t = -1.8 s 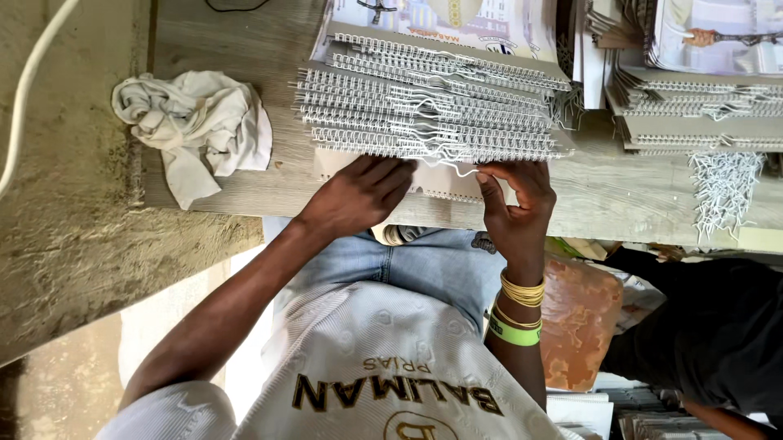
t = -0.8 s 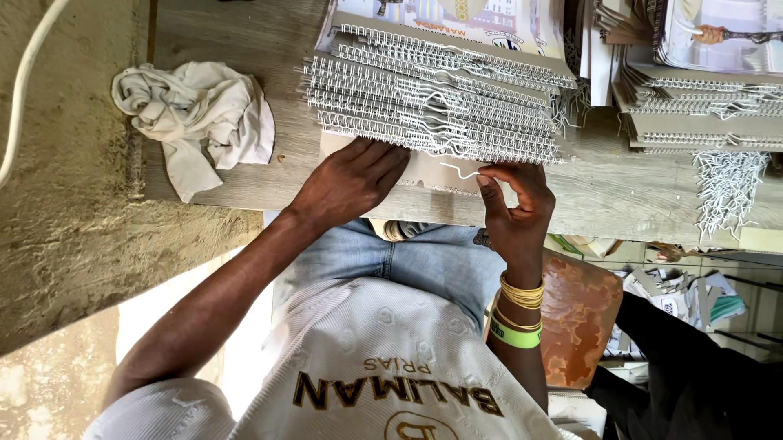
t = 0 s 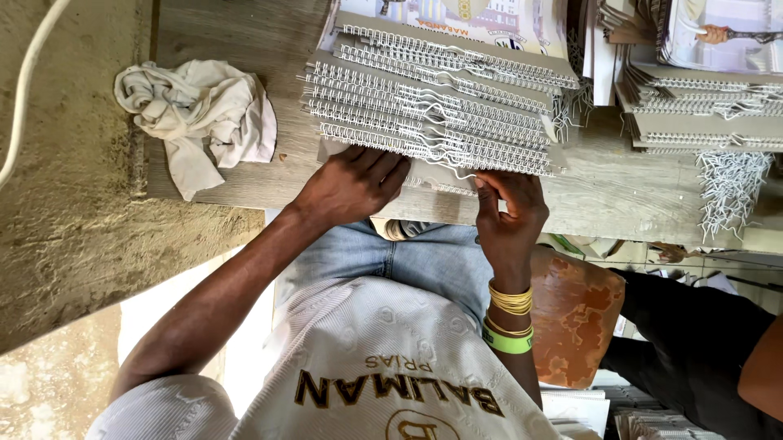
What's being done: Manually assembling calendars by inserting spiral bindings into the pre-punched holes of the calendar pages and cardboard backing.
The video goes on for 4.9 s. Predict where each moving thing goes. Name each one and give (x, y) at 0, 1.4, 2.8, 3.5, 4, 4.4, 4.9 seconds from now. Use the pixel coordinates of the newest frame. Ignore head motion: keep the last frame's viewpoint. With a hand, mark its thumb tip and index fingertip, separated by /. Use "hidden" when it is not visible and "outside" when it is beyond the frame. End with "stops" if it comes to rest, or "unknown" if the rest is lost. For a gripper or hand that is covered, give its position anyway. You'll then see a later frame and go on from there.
stack of spiral-bound calendars: (443, 73) (444, 79) (441, 64) (444, 61) (452, 31) (458, 21) (442, 36)
white wire hanger hook: (460, 174) (423, 171) (446, 172) (442, 168) (449, 143) stops
left hand: (399, 172)/(403, 163) (404, 162)/(404, 162) (438, 160)/(434, 164) (461, 213)/(454, 207) (448, 139)/(435, 155) (447, 141)/(423, 171) (442, 139)/(426, 167)
right hand: (478, 175)/(474, 173) (437, 177)/(433, 179) (447, 165)/(448, 169) (450, 164)/(460, 161) (601, 155)/(600, 152) (614, 131)/(609, 148) (596, 151)/(596, 152)

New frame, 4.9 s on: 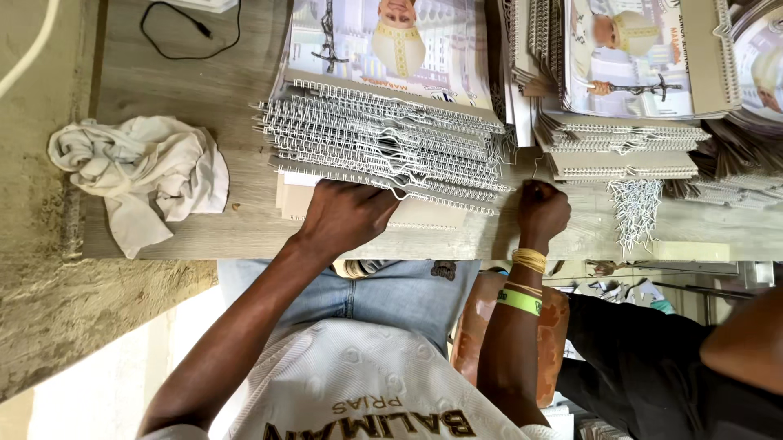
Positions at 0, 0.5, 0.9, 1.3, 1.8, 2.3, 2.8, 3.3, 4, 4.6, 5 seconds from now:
stack of spiral-bound calendars: (389, 98) (386, 106) (391, 113) (389, 114) (390, 125) (388, 128) (388, 127) (390, 119) (386, 102) stops
white wire hanger hook: (536, 169) (523, 191) (474, 224) (416, 209) (407, 224) (402, 223) (396, 222) (388, 226) (395, 212) (408, 210) (409, 210)
left hand: (396, 185)/(384, 210) (395, 185)/(380, 206) (393, 180)/(394, 192) (348, 216)/(367, 207) (367, 216)/(363, 220) (368, 213)/(362, 219) (361, 212)/(361, 217) (374, 207)/(375, 209) (393, 215)/(384, 221) (395, 204)/(397, 208) (403, 201)/(396, 207)
right hand: (530, 185)/(529, 185) (527, 210)/(526, 209) (485, 224)/(485, 227) (439, 213)/(440, 217) (435, 224)/(429, 228) (427, 225)/(423, 229) (411, 226)/(407, 227) (392, 227)/(402, 216) (400, 214)/(407, 211) (405, 209)/(411, 208) (411, 201)/(415, 209)

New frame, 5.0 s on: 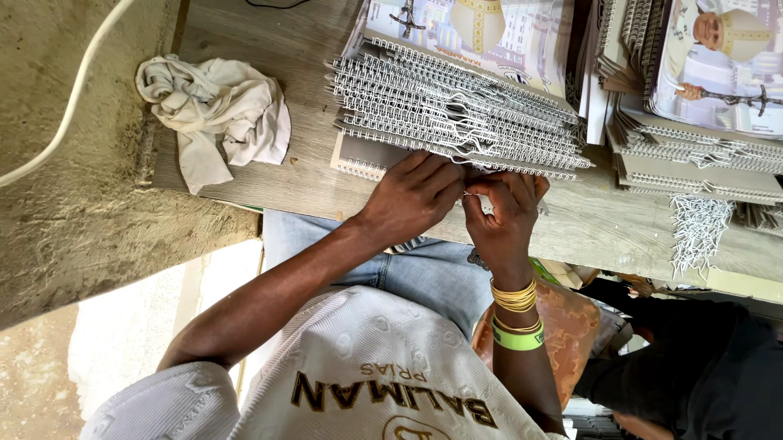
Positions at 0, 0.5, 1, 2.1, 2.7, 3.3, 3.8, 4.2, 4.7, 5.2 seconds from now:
stack of spiral-bound calendars: (465, 81) (465, 81) (468, 80) (473, 70) (471, 74) (462, 94) stops
white wire hanger hook: hidden hidden hidden (575, 177) (547, 239) (462, 197) (454, 198) (439, 189) (433, 187) (453, 183)
left hand: (463, 181)/(454, 186) (458, 181)/(453, 190) (473, 182)/(472, 189) (445, 162)/(431, 178) (455, 154)/(434, 174) (408, 187)/(413, 189) (421, 184)/(409, 194) (418, 178)/(412, 188) (395, 171)/(391, 182) (443, 181)/(444, 186)
right hand: (468, 183)/(471, 192) (465, 190)/(470, 189) (472, 182)/(475, 187) (585, 192)/(584, 190) (564, 226)/(562, 230) (484, 199)/(483, 201) (473, 207)/(474, 206) (445, 202)/(448, 200) (433, 195)/(434, 194) (458, 186)/(459, 187)

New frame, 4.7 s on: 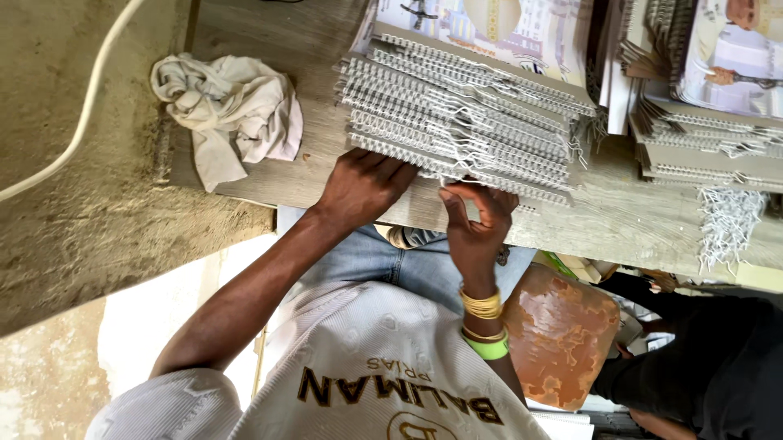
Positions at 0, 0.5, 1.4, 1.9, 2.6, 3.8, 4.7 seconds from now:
stack of spiral-bound calendars: (471, 90) (471, 85) (478, 81) (482, 69) (476, 67) (501, 47) (481, 35)
white wire hanger hook: (443, 182) (464, 178) (465, 174) (465, 156) (465, 156) hidden hidden
left hand: (404, 167)/(400, 178) (453, 177)/(454, 182) (482, 213)/(470, 217) (444, 154)/(452, 167) (448, 151)/(451, 168) (428, 120)/(461, 103) (424, 97)/(471, 45)
right hand: (442, 191)/(444, 190) (468, 182)/(470, 182) (474, 173)/(479, 170) (608, 180)/(608, 171) (623, 187)/(616, 195) (578, 208)/(574, 207) (476, 185)/(465, 190)

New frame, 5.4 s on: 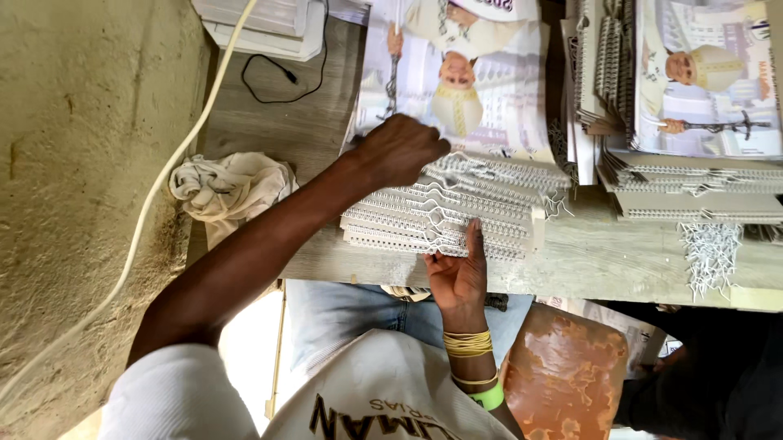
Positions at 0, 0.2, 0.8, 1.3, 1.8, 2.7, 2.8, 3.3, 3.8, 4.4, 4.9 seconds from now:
stack of spiral-bound calendars: (453, 104) (453, 113) (463, 147) (458, 179) (518, 275) (491, 283) (498, 289) (498, 133) (427, 33) (550, 78) (720, 307)
left hand: (415, 163)/(436, 152) (414, 188)/(448, 159) (499, 302)/(501, 254) (370, 258)/(385, 266) (347, 224)/(370, 206) (363, 231)/(374, 228) (420, 262)/(424, 255) (352, 129)/(336, 112) (322, 52)/(270, 7) (428, 27)/(439, 4) (625, 219)/(591, 208)
right hand: (478, 226)/(473, 221) (478, 227)/(475, 230) (572, 210)/(550, 227) (542, 266)/(539, 267) (659, 374)/(669, 367) (579, 336)/(592, 321) (585, 337)/(640, 355) (658, 211)/(686, 185) (568, 82)/(602, 53) (715, 200)/(743, 173) (755, 396)/(777, 407)

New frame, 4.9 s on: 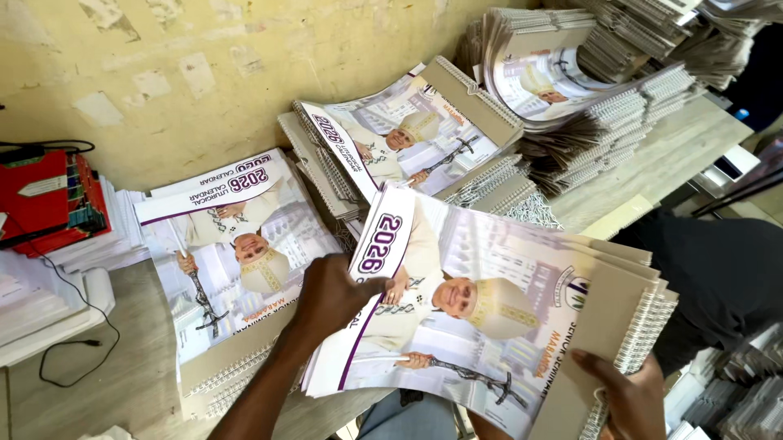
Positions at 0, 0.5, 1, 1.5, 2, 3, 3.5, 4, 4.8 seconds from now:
stack of spiral-bound calendars: (483, 306) (449, 109) (421, 127) (417, 164) stops
left hand: (389, 283)/(364, 291) (410, 61)/(400, 38) (290, 205)/(290, 181) (269, 310)/(263, 299) (260, 353)/(258, 335) (279, 304)/(283, 301) (298, 340)/(298, 342) (287, 356)/(291, 356) (256, 369)/(260, 368)
right hand: (578, 345)/(608, 336) (499, 158)/(502, 160) (482, 141)/(482, 154) (494, 161)/(487, 181) (408, 283)/(407, 275) unknown

